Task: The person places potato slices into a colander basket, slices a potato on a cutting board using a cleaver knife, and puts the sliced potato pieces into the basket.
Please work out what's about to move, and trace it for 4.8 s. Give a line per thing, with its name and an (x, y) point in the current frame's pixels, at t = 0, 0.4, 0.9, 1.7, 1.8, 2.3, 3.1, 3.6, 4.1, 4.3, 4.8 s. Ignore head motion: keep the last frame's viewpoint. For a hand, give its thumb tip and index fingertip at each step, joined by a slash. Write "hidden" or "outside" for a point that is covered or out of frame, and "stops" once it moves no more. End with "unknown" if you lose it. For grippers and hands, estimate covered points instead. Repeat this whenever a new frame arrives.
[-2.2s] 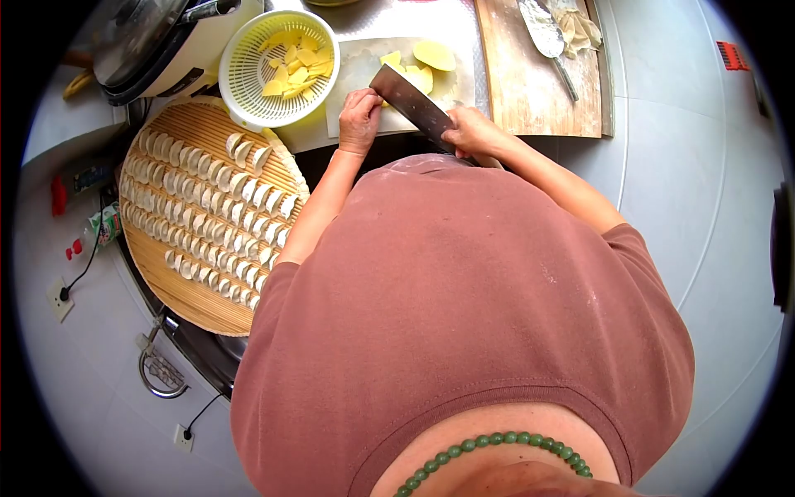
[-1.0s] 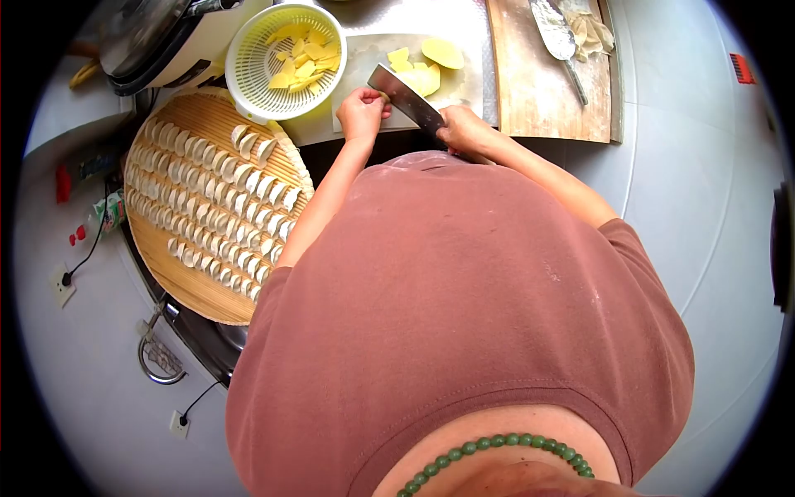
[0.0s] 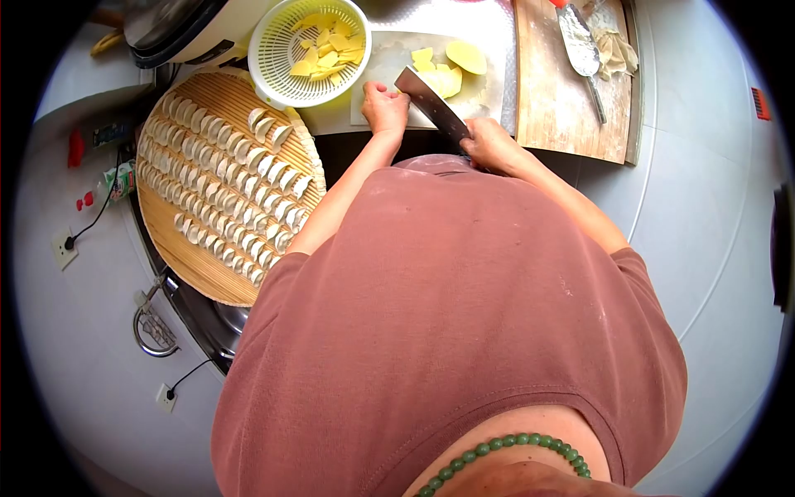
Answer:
steel cleaver with wooden handle: (440, 112) (434, 108) (409, 78) (374, 46) (376, 51) (477, 80) (478, 119) (437, 102) (383, 90) (445, 76) (538, 98)
pile of potato slices: (441, 81) (441, 81) (441, 81) (441, 81) (441, 81) (441, 81) (447, 80) (430, 67) (324, 51) (300, 52) (300, 52)
left hand: (400, 96)/(382, 89) (400, 94)/(383, 89) (322, 82)/(316, 67) (273, 60)/(281, 24) (341, 84)/(333, 34) (389, 87)/(389, 63) (460, 97)/(444, 61) (445, 81)/(422, 46) (312, 30)/(288, 20) (347, 20)/(335, 2) (464, 69)/(480, 56)
right hand: (466, 141)/(466, 145) (462, 140)/(462, 144) (454, 98)/(437, 87) (413, 78)/(392, 59) (400, 81)/(385, 62) (500, 113)/(494, 98) (480, 144)/(480, 135) (441, 131)/(437, 121) (409, 121)/(400, 106) (462, 109)/(462, 95) (539, 126)/(541, 114)

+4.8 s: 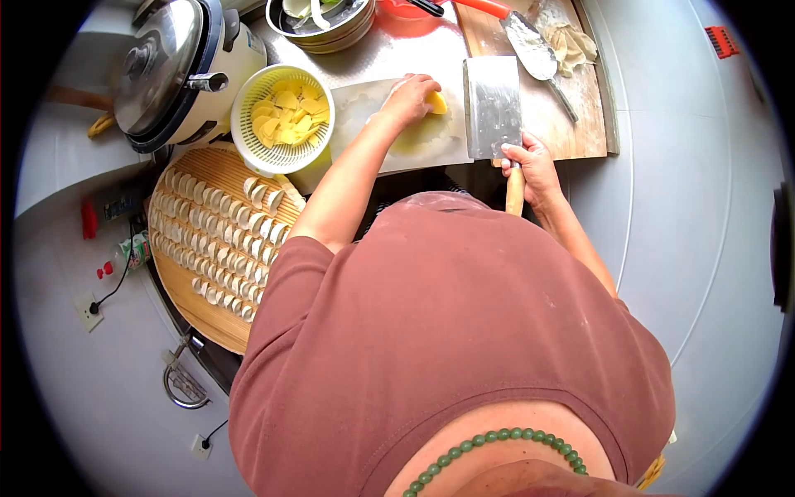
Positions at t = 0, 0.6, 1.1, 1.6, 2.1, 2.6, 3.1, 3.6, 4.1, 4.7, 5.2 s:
steel cleaver with wooden handle: (496, 118) (470, 120) (467, 118) (465, 118) (461, 118) (439, 122) (427, 121) (415, 129) stops
peeled potato wedge: (434, 101) (418, 113) (413, 100) (413, 100) (409, 95) (400, 126) (397, 125) (399, 132) stops
left hand: (427, 106)/(438, 89) (407, 112)/(409, 105) (396, 189)/(394, 189) (414, 141)/(416, 123) (413, 107)/(404, 88) (395, 137)/(398, 119) (403, 152)/(411, 142) (393, 136)/(405, 124) stops
right hand: (503, 146)/(503, 133) (481, 144)/(478, 134) (481, 145)/(474, 131) (480, 144)/(474, 132) (479, 145)/(475, 127) (464, 145)/(449, 129) (455, 142)/(440, 129) (449, 159)/(435, 141) (447, 157)/(438, 145) stops

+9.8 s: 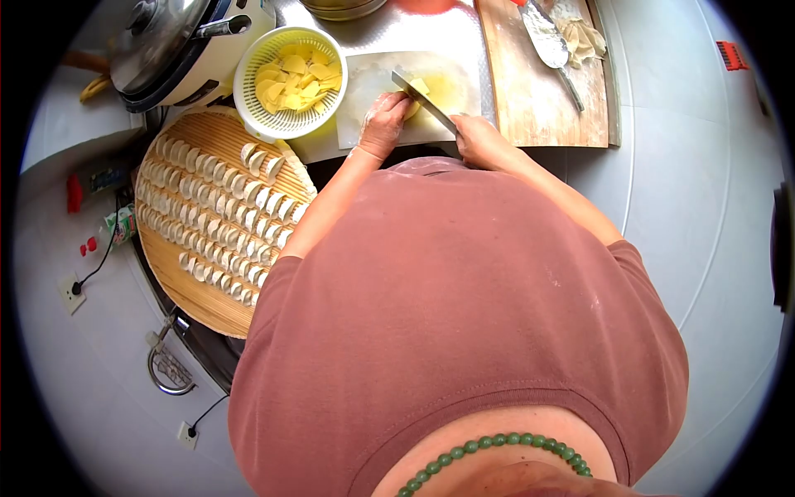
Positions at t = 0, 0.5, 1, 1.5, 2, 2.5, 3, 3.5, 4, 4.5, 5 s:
steel cleaver with wooden handle: (431, 108) (429, 110) (437, 112) (428, 111) (437, 115) (427, 112) (423, 105) (345, 66) (336, 69) (349, 72) (358, 71)
peeled potato wedge: (411, 109) (410, 109) (409, 111) (409, 110) (410, 111) (407, 112) (395, 111) stops
few thin potato slices: (420, 87) (420, 87) (420, 87) (420, 87) (420, 87) (420, 87) (398, 97) (297, 69) (305, 94) (307, 89) (296, 90)
left hand: (406, 107)/(412, 99) (407, 108)/(412, 100) (405, 109)/(409, 102) (409, 108)/(411, 103) (406, 108)/(409, 102) (404, 109)/(405, 105) (391, 128)/(389, 120) (356, 92)/(352, 68) (301, 72)/(305, 50) (322, 96)/(321, 86) (261, 78)/(262, 72)
right hand: (462, 135)/(454, 132) (458, 138)/(453, 135) (467, 141)/(460, 138) (455, 137)/(448, 134) (467, 144)/(461, 139) (454, 137)/(448, 133) (466, 128)/(448, 113) (371, 88)/(359, 83) (368, 78)/(354, 79) (384, 80)/(372, 80) (405, 74)/(392, 74)

